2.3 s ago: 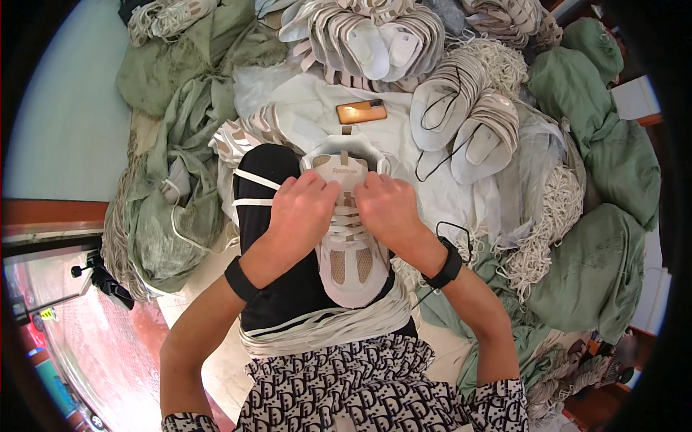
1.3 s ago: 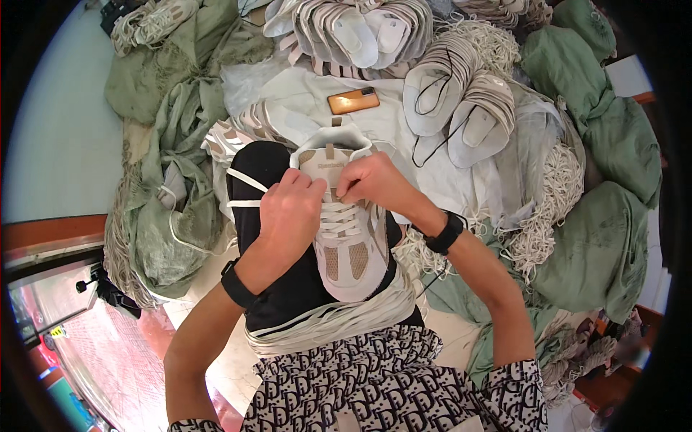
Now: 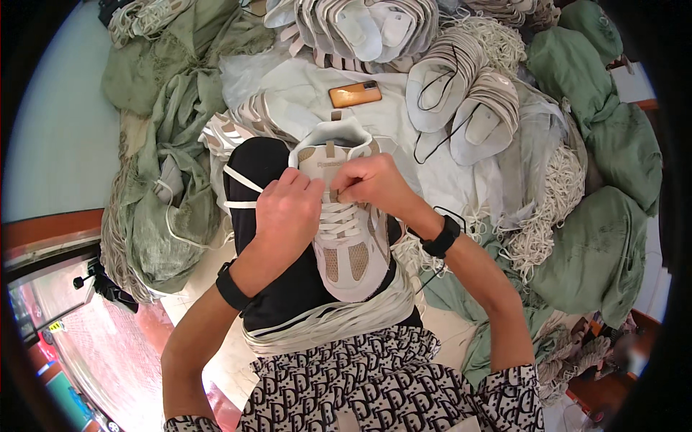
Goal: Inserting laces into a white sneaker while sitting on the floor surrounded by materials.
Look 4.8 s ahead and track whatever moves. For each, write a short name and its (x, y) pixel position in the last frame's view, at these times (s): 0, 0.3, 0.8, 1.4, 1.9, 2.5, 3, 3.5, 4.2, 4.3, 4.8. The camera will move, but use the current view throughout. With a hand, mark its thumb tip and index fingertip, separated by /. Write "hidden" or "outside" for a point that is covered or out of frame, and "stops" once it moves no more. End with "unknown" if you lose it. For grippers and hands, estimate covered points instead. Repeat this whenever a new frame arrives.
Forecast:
flat white shoelace: (337, 214) (340, 213) (341, 214) (343, 211) (341, 214) (345, 218) (349, 219) (283, 218) (343, 213) stops
left hand: (312, 196)/(315, 194) (315, 197)/(318, 194) (316, 192)/(317, 193) (318, 192)/(322, 188) (320, 193)/(327, 189) (326, 204)/(342, 192) (324, 225)/(338, 203) (331, 242)/(344, 214) (329, 194)/(330, 190) (330, 193)/(330, 191) (324, 187)/(325, 185)
right hand: (342, 198)/(338, 185) (355, 191)/(345, 170) (351, 190)/(338, 174) (353, 184)/(345, 170) (353, 190)/(345, 172) (348, 196)/(345, 173) (343, 186)/(334, 167) (335, 194)/(334, 181) (370, 199)/(359, 192) (364, 199)/(361, 196) (358, 202)/(364, 196)

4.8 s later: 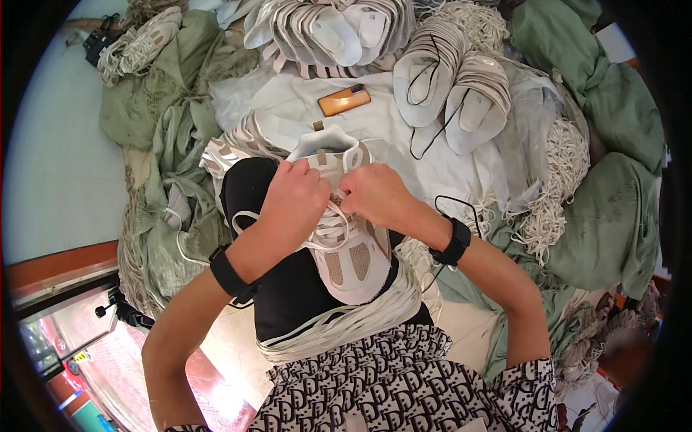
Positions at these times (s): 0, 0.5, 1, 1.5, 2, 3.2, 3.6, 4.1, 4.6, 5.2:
left hand: (315, 197)/(315, 195) (314, 201)/(316, 197) (317, 198)/(316, 196) (321, 200)/(319, 196) (314, 203)/(316, 199) (303, 195)/(303, 190) (292, 201)/(294, 197) (314, 201)/(314, 197) (256, 181)/(266, 164) (110, 229)/(108, 228)
right hand: (350, 207)/(355, 200) (341, 204)/(354, 203) (343, 208)/(355, 208) (344, 208)/(352, 209) (336, 204)/(348, 213) (369, 193)/(370, 194) (381, 165)/(381, 161) (437, 131)/(438, 133) (453, 102)/(452, 103) (463, 84)/(461, 83)

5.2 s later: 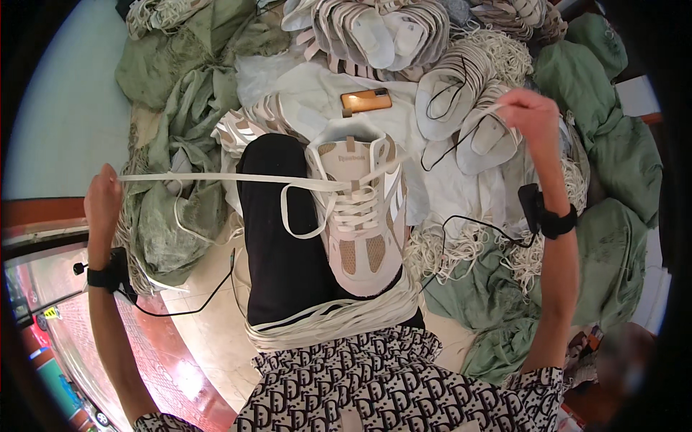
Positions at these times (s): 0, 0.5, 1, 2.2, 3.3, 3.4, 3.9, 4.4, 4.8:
flat white shoelace: (354, 199) (354, 200) (360, 205) (358, 206) (366, 209) (359, 207) stops
left hand: (108, 180)/(106, 179) (225, 188)/(235, 174) (346, 191)/(354, 187) (344, 186)/(354, 184) (358, 194)/(368, 182) (351, 192)/(358, 179) (329, 191)/(336, 186) (325, 186)/(327, 182) (320, 180)/(328, 176)
right hand: (498, 109)/(495, 107) (452, 59)/(449, 51) (385, 173)/(364, 142) (392, 162)/(387, 156) (395, 160)/(388, 143) (397, 161)/(390, 143) (384, 174)/(385, 170) (386, 186)/(383, 176) (381, 197)/(373, 187)

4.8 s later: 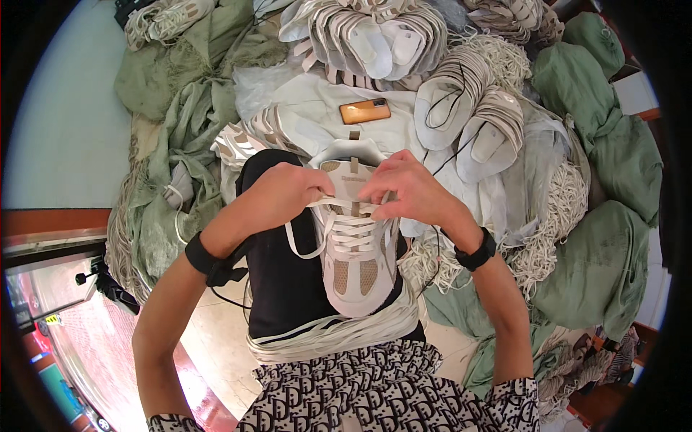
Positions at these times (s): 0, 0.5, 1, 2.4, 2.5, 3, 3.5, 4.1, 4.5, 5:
left hand: (318, 197)/(326, 193) (309, 186)/(313, 185) (297, 201)/(304, 195) (326, 218)/(324, 214) (343, 209)/(341, 208) (355, 173)/(359, 169) (323, 185)/(330, 181) (341, 183)/(352, 186) (345, 188)/(351, 194) (337, 192)/(333, 184)
right hand: (379, 213)/(371, 202) (383, 207)/(374, 198) (393, 195)/(381, 193) (475, 156)/(461, 141) (479, 156)/(465, 145) (460, 165)/(451, 152) (370, 201)/(350, 159) (369, 174)/(369, 165) (361, 185)/(370, 181) (356, 194)/(345, 161)

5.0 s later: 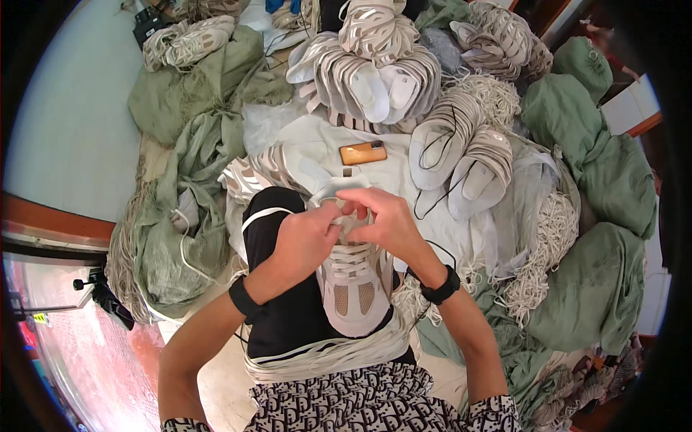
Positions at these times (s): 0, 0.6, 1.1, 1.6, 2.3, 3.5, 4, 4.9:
left hand: (336, 226)/(333, 219) (326, 224)/(332, 203) (329, 230)/(342, 201) (324, 220)/(335, 221) (336, 224)/(341, 226) (333, 242)/(332, 249) (327, 232)/(332, 220) (241, 239)/(244, 234)
right hand: (353, 228)/(343, 199) (343, 226)/(337, 216) (345, 231)/(332, 216) (361, 217)/(355, 213) (353, 216)/(349, 210) (393, 220)/(390, 214) (430, 204)/(426, 203) (452, 211)/(455, 213)

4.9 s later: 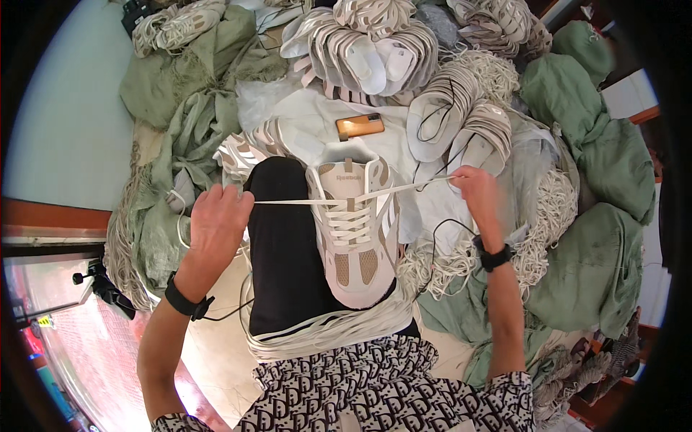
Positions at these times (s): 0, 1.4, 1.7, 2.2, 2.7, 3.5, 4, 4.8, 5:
flat white shoelace: (349, 216) (350, 217) (350, 217) (344, 227) (344, 227) (346, 223) (352, 221) (348, 229) (345, 230)
left hand: (238, 212)/(240, 206) (104, 219)/(104, 211) (169, 173)/(178, 167) (315, 204)/(315, 202) (312, 205)/(312, 204) (319, 215)/(315, 208) (342, 199)/(338, 195) (355, 196)/(353, 201) (353, 199)/(353, 202)
right hand: (453, 180)/(456, 182) (573, 191)/(571, 187) (465, 170)/(460, 168) (342, 213)/(340, 213) (343, 216)/(340, 218) (373, 211)/(370, 207) (383, 214)/(379, 210) (379, 206)/(384, 205) (370, 208)/(373, 204)

